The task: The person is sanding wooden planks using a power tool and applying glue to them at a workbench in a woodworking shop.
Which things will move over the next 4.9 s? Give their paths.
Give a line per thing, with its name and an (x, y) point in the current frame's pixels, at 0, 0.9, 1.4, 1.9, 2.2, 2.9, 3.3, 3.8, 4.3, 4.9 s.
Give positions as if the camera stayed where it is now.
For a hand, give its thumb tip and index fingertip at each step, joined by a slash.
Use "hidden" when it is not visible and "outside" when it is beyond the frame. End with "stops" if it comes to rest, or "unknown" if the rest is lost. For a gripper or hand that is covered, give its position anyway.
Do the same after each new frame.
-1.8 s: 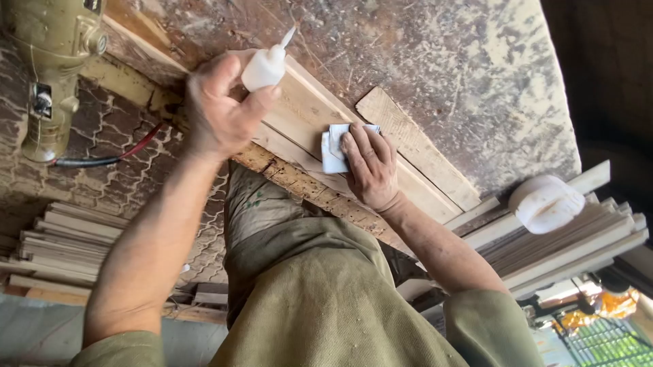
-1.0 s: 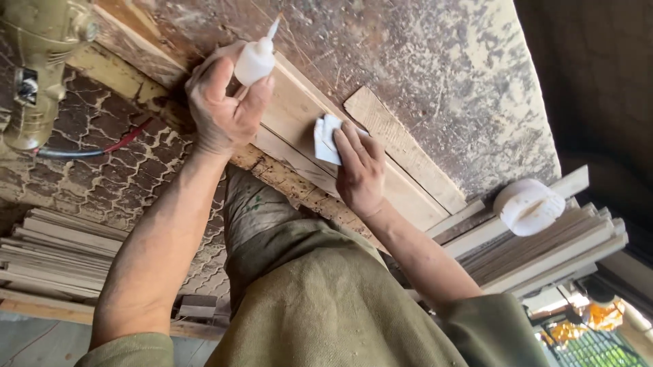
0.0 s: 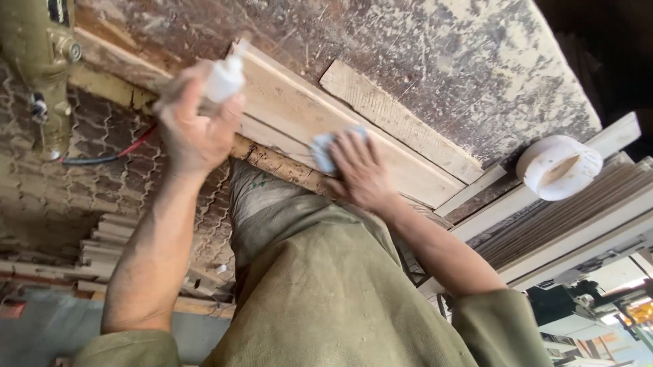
small white glue bottle: (225, 79) (288, 116) (291, 113) (270, 110) (265, 109) (264, 111) (298, 128) (155, 52) (164, 55) (145, 50)
folded blue sandpaper: (336, 149) (404, 166) (408, 169) (412, 168) (411, 167) (411, 167) (407, 170) (296, 158) (310, 153) (243, 114)
left hand: (235, 91)/(223, 74) (295, 127)/(274, 135) (297, 123)/(280, 136) (277, 119)/(265, 134) (275, 121)/(258, 133) (268, 120)/(262, 130) (303, 140)/(285, 147) (166, 74)/(158, 66) (170, 74)/(166, 70) (147, 71)/(158, 36)
right hand: (325, 183)/(332, 142) (382, 193)/(395, 159) (384, 193)/(399, 160) (384, 192)/(400, 160) (385, 192)/(401, 159) (384, 194)/(402, 161) (379, 196)/(400, 164) (280, 201)/(293, 151) (290, 202)/(305, 147) (233, 168)/(239, 103)

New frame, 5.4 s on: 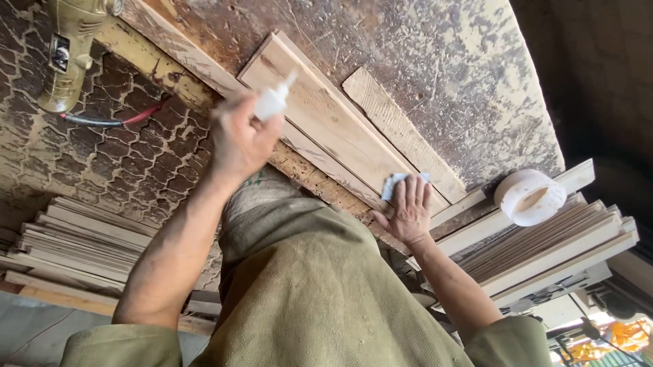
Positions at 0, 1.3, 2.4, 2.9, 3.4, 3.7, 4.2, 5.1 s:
small white glue bottle: (271, 102) (313, 117) (255, 88) (248, 24) (257, 10) (282, 129) (290, 168) (424, 238)
folded blue sandpaper: (402, 186) (409, 182) (410, 180) (378, 153) (344, 124) (386, 166) (332, 143) (465, 229)
left hand: (270, 108)/(265, 124) (318, 128)/(302, 138) (262, 96)/(256, 112) (265, 51)/(257, 51) (259, 37)/(262, 41) (277, 146)/(284, 137) (298, 192)/(298, 177) (420, 254)/(430, 243)
right hand: (370, 213)/(399, 178) (375, 206)/(409, 174) (376, 205)/(410, 172) (340, 185)/(387, 152) (318, 151)/(368, 130) (354, 173)/(400, 169) (348, 181)/(350, 162) (421, 243)/(431, 229)

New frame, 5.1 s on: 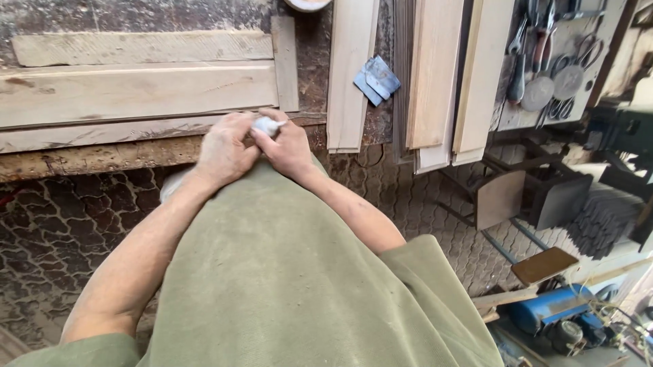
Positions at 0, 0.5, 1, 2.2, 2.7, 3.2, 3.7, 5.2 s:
small white glue bottle: (266, 125) (333, 68) (305, 75) stops
olive power disc sander: outside outside outside outside outside outside (78, 138) (220, 114)
left hand: (258, 145)/(258, 124) (200, 176)/(185, 176) outside outside outside outside (57, 168)/(24, 147) (216, 148)/(191, 124)
right hand: (252, 133)/(260, 109) (315, 74)/(334, 49) (305, 109)/(329, 89) outside (63, 237)/(53, 212) (104, 159)/(69, 124) (187, 130)/(169, 86) (264, 127)/(267, 101)

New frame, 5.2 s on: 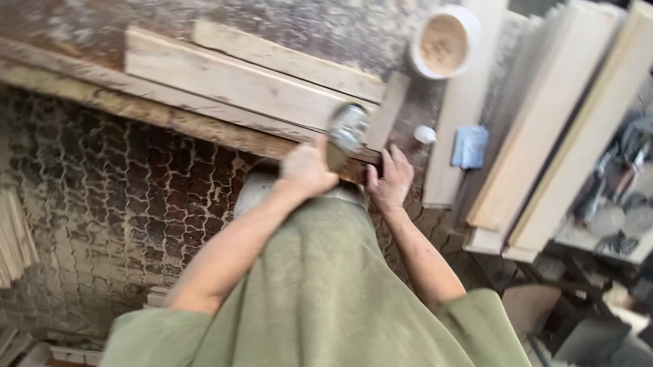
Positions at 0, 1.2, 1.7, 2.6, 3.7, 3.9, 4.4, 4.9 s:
olive power disc sander: (339, 148) (134, 123) (281, 138) (126, 117) (205, 142) (133, 126) (280, 170) (175, 137)
left hand: (331, 177)/(318, 150) (153, 140)/(124, 120) (279, 166)/(261, 137) (154, 138)/(121, 120) (214, 168)/(189, 146) (156, 148)/(125, 130) (272, 194)/(260, 166) (194, 159)/(163, 140)
right hand: (369, 170)/(382, 152) (372, 149)/(409, 132) (385, 150)/(401, 137) (379, 136)/(413, 131) (374, 130)/(410, 130) (375, 130)/(411, 130) (371, 130)/(407, 130) (375, 128)/(405, 127)

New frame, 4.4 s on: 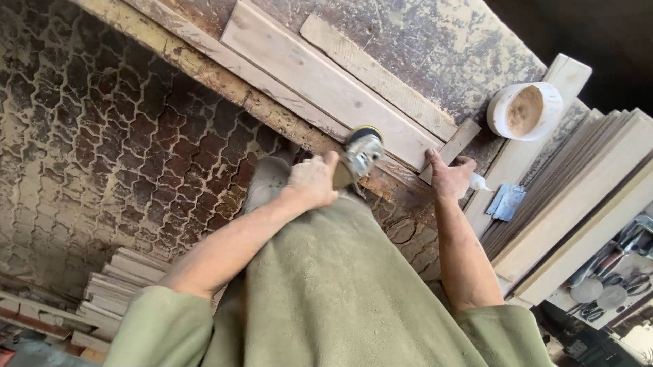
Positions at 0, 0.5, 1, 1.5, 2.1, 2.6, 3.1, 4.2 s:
olive power disc sander: (345, 169) (237, 105) (363, 173) (236, 85) (337, 170) (205, 92) (343, 162) (69, 43)
left hand: (332, 191)/(323, 160) (264, 138)/(233, 110) (349, 193)/(345, 165) (242, 112)/(217, 83) (337, 186)/(322, 163) (243, 114)/(198, 89) (348, 184)/(333, 150) (45, 41)/outside
right hand: (428, 151)/(457, 159) (428, 150)/(453, 155) (433, 162)/(445, 160) (423, 163)/(456, 163) (429, 171)/(457, 164) (427, 168)/(453, 162) (432, 164)/(449, 159) (71, 123)/(110, 99)

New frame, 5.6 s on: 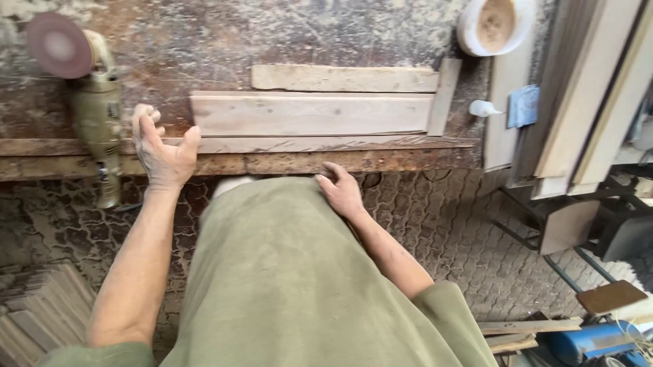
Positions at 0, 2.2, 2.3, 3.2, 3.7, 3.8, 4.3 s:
pale wooden plank: (510, 73) (510, 73) (510, 73) (489, 77) (481, 109) (486, 109) (419, 70)
right hand: (318, 179)/(325, 164) (316, 261)/(321, 262) (309, 246)/(310, 248) (459, 172)/(502, 171) (486, 188)/(480, 203) (495, 193)/(481, 196) (442, 202)/(446, 200)

